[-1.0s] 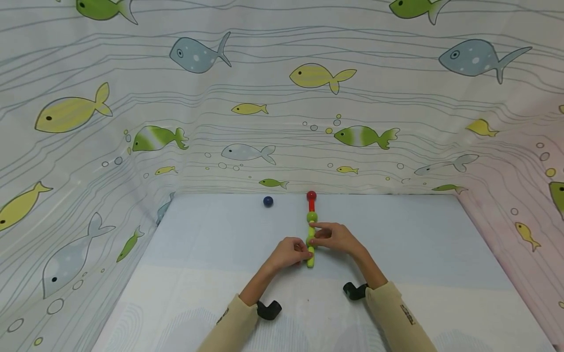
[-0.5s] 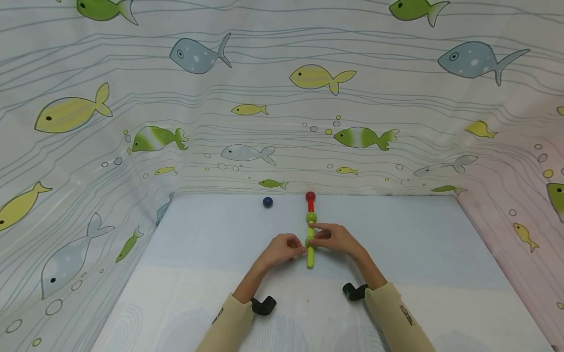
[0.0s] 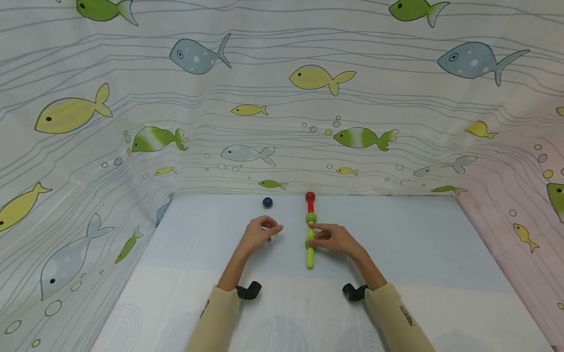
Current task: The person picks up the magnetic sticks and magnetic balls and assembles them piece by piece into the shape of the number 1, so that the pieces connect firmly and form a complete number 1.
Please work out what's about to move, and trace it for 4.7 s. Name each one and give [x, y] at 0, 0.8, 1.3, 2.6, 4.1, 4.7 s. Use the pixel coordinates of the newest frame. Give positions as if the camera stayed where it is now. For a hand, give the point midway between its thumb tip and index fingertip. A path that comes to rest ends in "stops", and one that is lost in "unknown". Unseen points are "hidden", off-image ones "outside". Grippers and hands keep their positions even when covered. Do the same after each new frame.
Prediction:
dark blue magnetic ball: [267, 202] [267, 202] [268, 202] [275, 216] [302, 271] [309, 273]
left hand: [274, 229] [260, 207] [260, 201] [268, 217] [296, 272] [302, 276]

